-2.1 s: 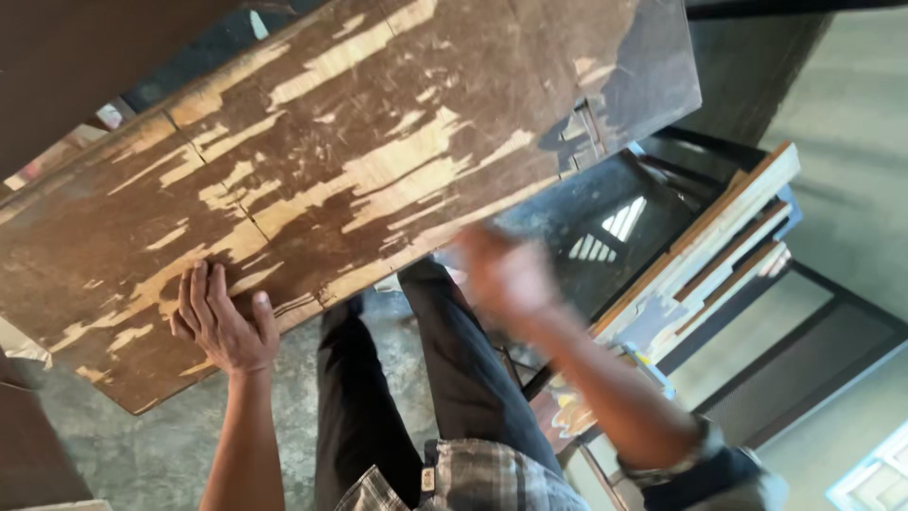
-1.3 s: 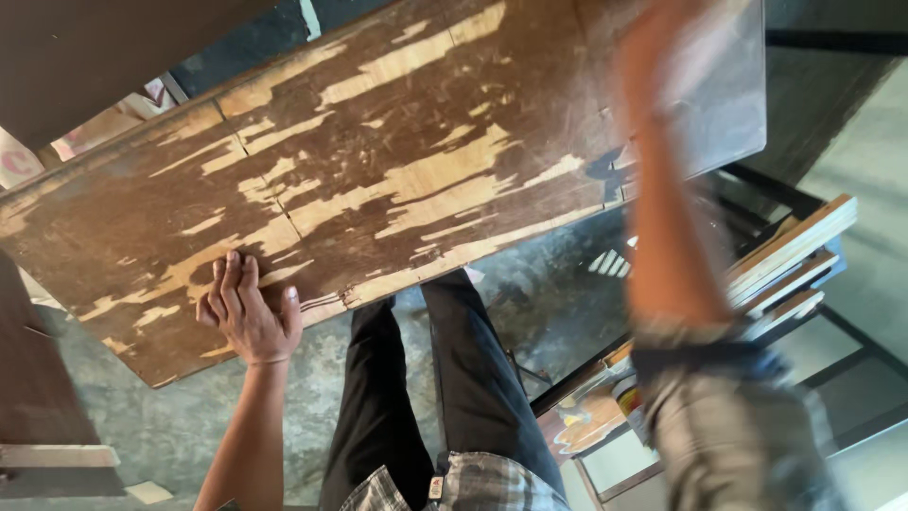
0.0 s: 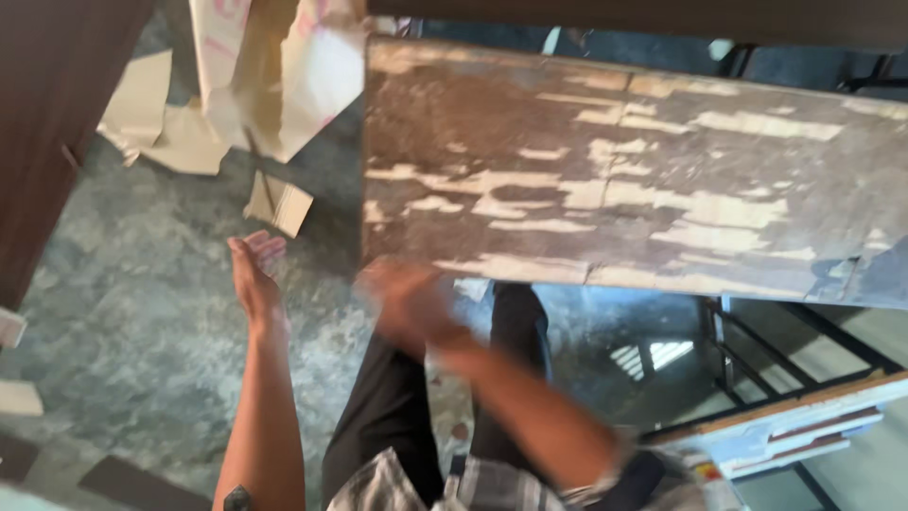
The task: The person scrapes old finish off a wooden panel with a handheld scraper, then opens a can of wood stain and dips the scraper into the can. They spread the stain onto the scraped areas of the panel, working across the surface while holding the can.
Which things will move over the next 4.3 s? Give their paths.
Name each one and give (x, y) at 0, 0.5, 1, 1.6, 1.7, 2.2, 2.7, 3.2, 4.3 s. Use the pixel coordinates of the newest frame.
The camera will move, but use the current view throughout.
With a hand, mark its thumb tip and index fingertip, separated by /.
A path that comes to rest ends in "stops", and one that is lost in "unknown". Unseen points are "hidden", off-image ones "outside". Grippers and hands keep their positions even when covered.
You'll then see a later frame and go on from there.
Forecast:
dark flat metal scraper: hidden hidden hidden (493, 248) (496, 248) (420, 232) (478, 206) hidden (839, 176)
left hand: (230, 232)/(267, 222) (317, 350)/(307, 348) (324, 362)/(317, 361) (404, 282)/(401, 282) (409, 266)/(408, 270) (391, 262)/(394, 273) (383, 233)/(380, 213) (228, 258)/(204, 245) (693, 138)/(681, 97)
right hand: (398, 276)/(386, 276) (379, 224)/(369, 223) (474, 246)/(464, 242) (510, 261)/(521, 254) (506, 255)/(517, 246) (434, 226)/(441, 215) (494, 217)/(505, 207) (391, 282)/(390, 286) (882, 164)/(873, 182)

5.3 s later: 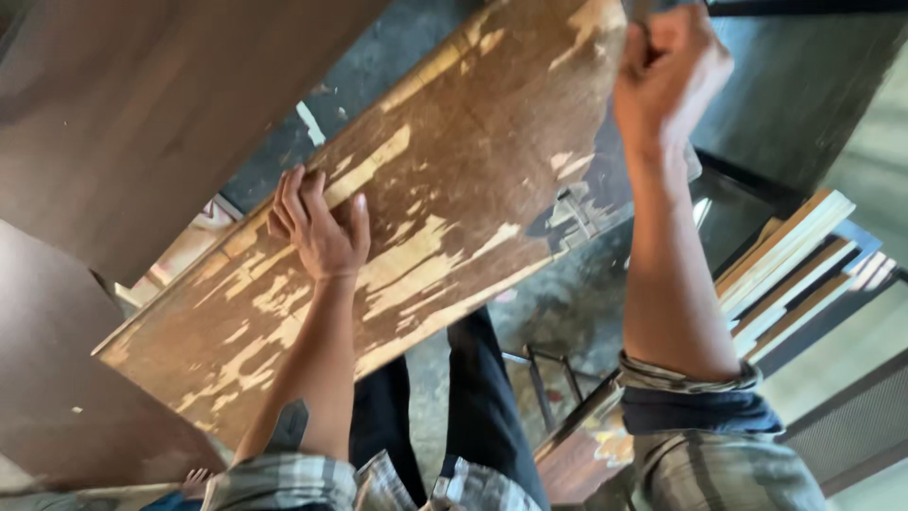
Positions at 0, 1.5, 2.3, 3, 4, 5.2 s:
dark flat metal scraper: (645, 17) (510, 149) (467, 203) (530, 183) (632, 99) (295, 271)
left hand: (360, 194)/(322, 172) (351, 197)/(320, 175) (338, 186)/(318, 161) (343, 180)/(322, 154) (311, 331)/(296, 329) (356, 488)/(349, 488)
right hand: (610, 48)/(611, 61) (575, 138)/(573, 134) (505, 217)/(500, 217) (534, 208)/(552, 206) (636, 123)/(639, 105) (272, 255)/(268, 244)

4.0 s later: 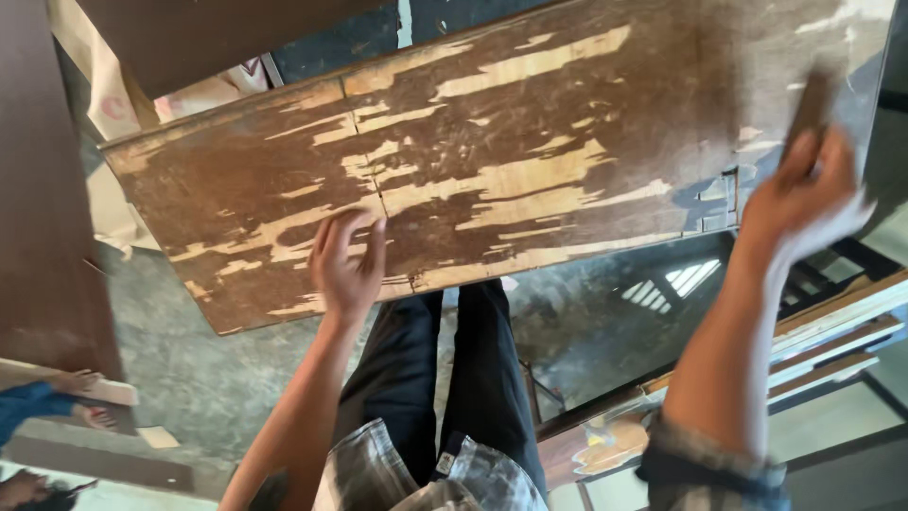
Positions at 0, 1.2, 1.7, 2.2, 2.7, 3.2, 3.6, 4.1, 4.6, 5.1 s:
dark flat metal scraper: (809, 114) (405, 144) (439, 138) (445, 134) (385, 131) (334, 117) (283, 119) (237, 86) (471, 115) (463, 109)
left hand: (380, 221)/(368, 212) (320, 419)/(309, 417) (289, 304)/(270, 301) (363, 187)/(337, 162) (326, 148)/(307, 126) (266, 166)/(238, 149) (262, 151)/(230, 129) (173, 258)/(168, 228) (435, 446)/(413, 419) (429, 444)/(413, 423)
right hand: (801, 138)/(812, 122) (388, 115)/(390, 100) (450, 160)/(459, 146) (454, 144)/(458, 126) (398, 133)/(400, 118) (345, 131)/(344, 110) (298, 122)/(293, 107) (273, 106)/(246, 75) (479, 111)/(485, 94) (470, 106)/(473, 87)

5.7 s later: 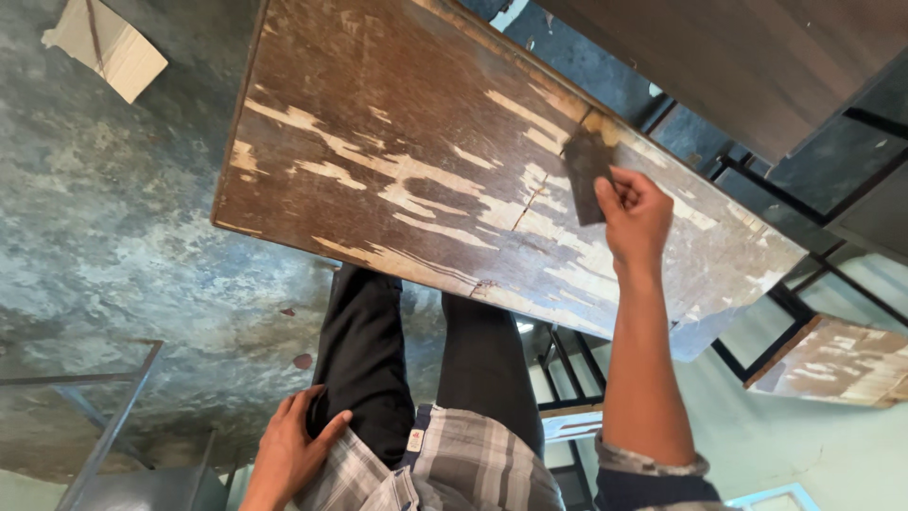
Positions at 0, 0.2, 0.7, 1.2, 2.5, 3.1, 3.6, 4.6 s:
dark flat metal scraper: (587, 177) (529, 167) (517, 153) (562, 115) hidden hidden (468, 332) hidden
left hand: (346, 414)/(316, 387) (338, 384)/(315, 362) (307, 340)/(292, 326) (354, 288)/(341, 275) (238, 355)/(212, 343) (271, 241)/(267, 243) (192, 201)/(199, 206) (359, 344)/(344, 348)
right hand: (591, 174)/(599, 161) (551, 179)/(563, 177) (525, 161)/(534, 166) (556, 123)/(567, 124) (312, 186)/(310, 183) (416, 265)/(415, 265) (480, 350)/(485, 350) (588, 326)/(586, 328)

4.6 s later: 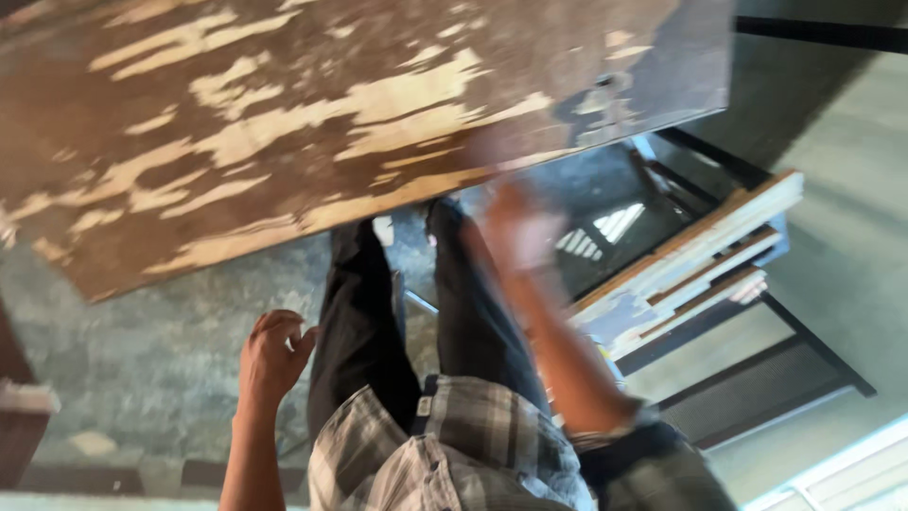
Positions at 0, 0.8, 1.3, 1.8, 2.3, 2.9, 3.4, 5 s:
dark flat metal scraper: hidden hidden (578, 166) (440, 217) (370, 323) outside outside hidden
left hand: (315, 330)/(298, 340) (348, 327)/(341, 314) (339, 371)/(324, 346) (267, 405)/(265, 393) (31, 491)/(37, 479) outside outside outside
right hand: (489, 173)/(488, 178) (445, 196)/(450, 192) (549, 160)/(562, 138) (417, 211)/(433, 186) (348, 324)/(369, 303) outside outside unknown

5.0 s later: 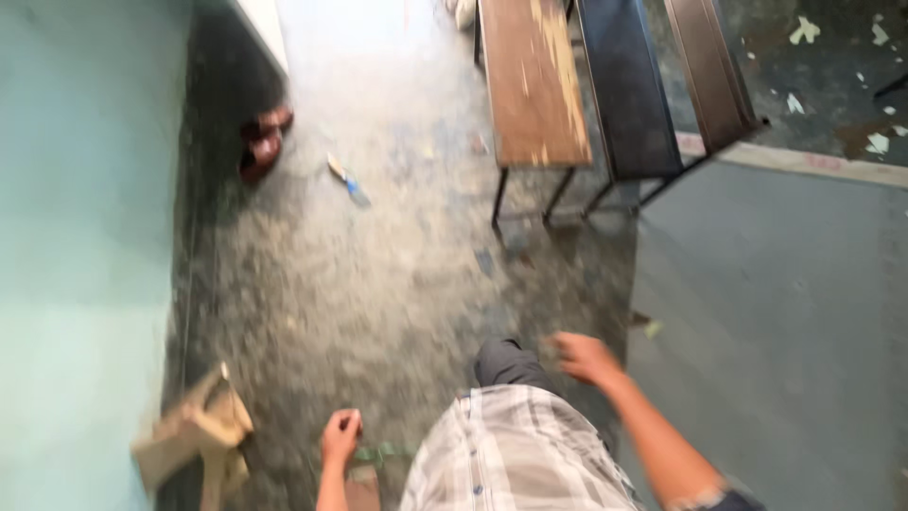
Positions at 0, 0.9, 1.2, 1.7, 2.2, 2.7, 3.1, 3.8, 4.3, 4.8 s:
dark flat metal scraper: (550, 345) hidden hidden (478, 171) (466, 349) outside outside outside hidden hidden
green and black plastic packet: hidden outside outside (474, 138) (491, 348) outside outside outside outside hidden
left hand: (365, 399)/(363, 401) outside outside (457, 111)/(461, 120) (493, 318)/(500, 330) outside outside outside outside unknown
right hand: (558, 357)/(549, 334) (528, 161)/(535, 166) (495, 171)/(503, 180) (447, 148)/(463, 161) (476, 348)/(478, 360) outside outside outside unknown

